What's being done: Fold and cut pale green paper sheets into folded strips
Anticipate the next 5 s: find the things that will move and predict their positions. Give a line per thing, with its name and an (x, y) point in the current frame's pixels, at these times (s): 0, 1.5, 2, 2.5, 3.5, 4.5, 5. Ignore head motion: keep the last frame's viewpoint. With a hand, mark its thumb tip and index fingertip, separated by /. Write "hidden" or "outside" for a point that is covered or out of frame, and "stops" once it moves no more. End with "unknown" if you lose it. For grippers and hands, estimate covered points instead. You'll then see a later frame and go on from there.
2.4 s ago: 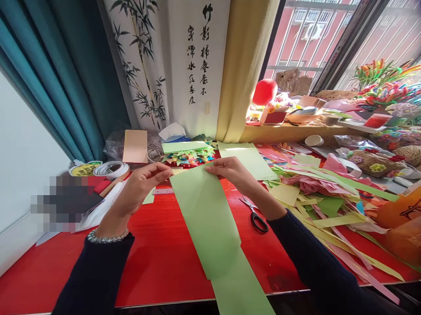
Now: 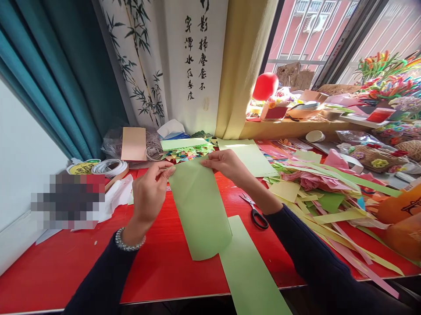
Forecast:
pale green creased paper sheet: (200, 208) (193, 200) (190, 197) (189, 195) (218, 172) (224, 172) (241, 156)
left hand: (175, 168)/(172, 162) (176, 167)/(178, 168) (173, 167)/(175, 166) (169, 165)/(173, 164) (189, 194)/(197, 198) (224, 134)/(225, 135) (215, 178)/(214, 185)
right hand: (203, 161)/(213, 169) (203, 158)/(209, 165) (204, 156)/(205, 163) (190, 156)/(188, 144) (230, 115)/(226, 121) (226, 121)/(219, 126) (255, 106)/(249, 112)

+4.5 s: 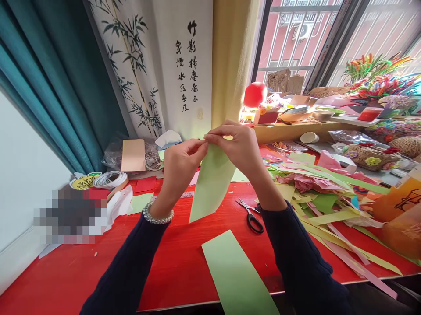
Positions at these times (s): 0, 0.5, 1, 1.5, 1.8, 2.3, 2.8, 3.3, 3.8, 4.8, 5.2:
pale green creased paper sheet: (212, 180) (227, 165) (227, 159) (209, 187) (230, 169) (243, 161) (215, 185) (221, 181) (228, 175) (218, 173) (230, 163)
left hand: (209, 145)/(212, 146) (204, 186)/(204, 193) (186, 191)/(191, 189) (203, 147)/(207, 146) (211, 172)/(216, 177) (189, 202)/(193, 202) (209, 149)/(212, 152) (208, 167)/(209, 180) (191, 214)/(194, 222) (200, 175)/(200, 181) (181, 209)/(181, 214)
right hand: (210, 134)/(205, 138) (236, 119)/(231, 124) (234, 120)/(232, 123) (206, 136)/(202, 142) (239, 116)/(236, 119) (253, 110)/(250, 115) (209, 136)/(203, 141) (224, 124)/(222, 132) (232, 123)/(230, 129) (229, 125)/(229, 130) (250, 114)/(251, 119)

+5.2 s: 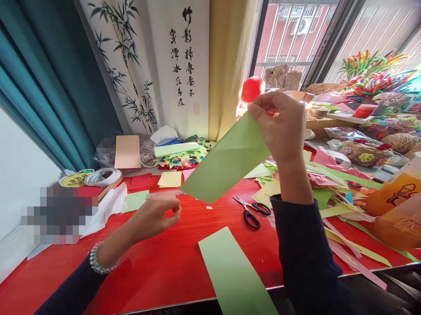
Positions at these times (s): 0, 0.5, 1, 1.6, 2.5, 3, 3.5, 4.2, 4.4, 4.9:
pale green creased paper sheet: (228, 159) (202, 169) (212, 161) (214, 156) (223, 166) (196, 170) (222, 155) (195, 175) (198, 180) (224, 155)
left hand: (178, 206)/(178, 212) (207, 137)/(212, 138) (195, 169)/(197, 173) (178, 173)/(182, 169) (181, 191)/(183, 194) (192, 148)/(194, 145) (190, 176)/(196, 173) (195, 145)/(198, 142) (194, 156)/(197, 154) (176, 194)/(178, 195)
right hand: (249, 107)/(250, 112) (211, 128)/(209, 133) (228, 120)/(228, 125) (221, 120)/(221, 126) (242, 109)/(244, 117) (199, 135)/(198, 142) (243, 110)/(246, 116) (198, 135)/(200, 142) (211, 129)/(212, 135) (247, 107)/(252, 114)

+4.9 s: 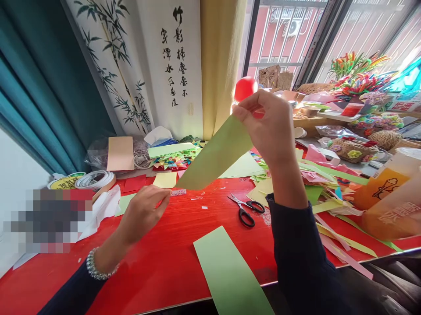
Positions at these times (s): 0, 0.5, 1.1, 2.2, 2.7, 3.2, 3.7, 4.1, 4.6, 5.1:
pale green creased paper sheet: (215, 154) (191, 186) (206, 177) (205, 180) (226, 216) (228, 205) (214, 258) (211, 263) (193, 214) (205, 245)
left hand: (169, 195)/(172, 195) (189, 148)/(195, 150) (183, 183)/(189, 191) (194, 168)/(194, 175) (190, 165)/(186, 143) (176, 169)/(185, 171) (186, 221)/(189, 211) (195, 225)/(191, 211) (182, 189)/(189, 189) (201, 293)/(198, 282)
right hand: (236, 106)/(241, 113) (189, 135)/(186, 142) (216, 115)/(213, 121) (214, 123)/(219, 114) (207, 181)/(232, 191) (231, 165)/(248, 184) (226, 214)/(228, 204) (203, 232)/(201, 211) (214, 183)/(205, 182) (229, 287)/(223, 275)

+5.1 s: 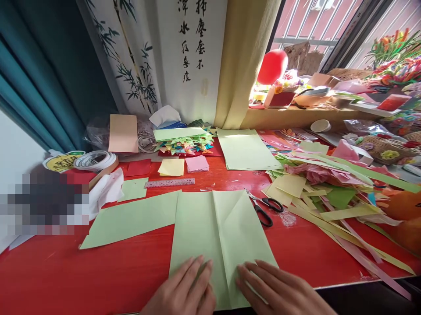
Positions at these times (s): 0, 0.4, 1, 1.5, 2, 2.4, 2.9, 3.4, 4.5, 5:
pale green creased paper sheet: (219, 245) (222, 249) (218, 256) (214, 246) (218, 249) (217, 239) (216, 241) (217, 241) (193, 246) (188, 243)
left hand: (217, 303)/(210, 285) (218, 206)/(212, 191) (213, 194)/(211, 196) (201, 224)/(206, 200) (206, 225)/(205, 201) (202, 215)/(203, 192) (209, 230)/(209, 203) (208, 228)/(208, 201) (210, 248)/(210, 216) (204, 307)/(216, 261)
right hand: (253, 301)/(240, 282) (218, 205)/(217, 192) (218, 195)/(216, 194) (216, 219)/(216, 198) (218, 218)/(216, 197) (219, 211)/(214, 192) (216, 221)/(212, 201) (219, 219)/(213, 199) unknown

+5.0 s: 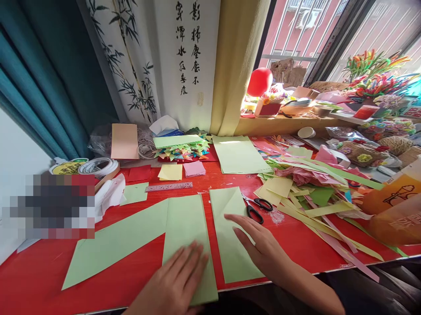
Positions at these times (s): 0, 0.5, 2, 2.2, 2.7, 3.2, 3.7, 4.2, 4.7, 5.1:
pale green creased paper sheet: (187, 238) (237, 210) (237, 230) (238, 241) (238, 240) (219, 180) (211, 189) (210, 189) (210, 190) (207, 223)
right hand: (235, 228)/(224, 215) (241, 214)/(233, 211) (239, 222)/(249, 228) (242, 230)/(249, 230) (242, 231)/(244, 214) (247, 194)/(243, 182) (239, 190)/(238, 177) (239, 192)/(241, 183) (240, 203)/(234, 205) (203, 195)/(197, 194)

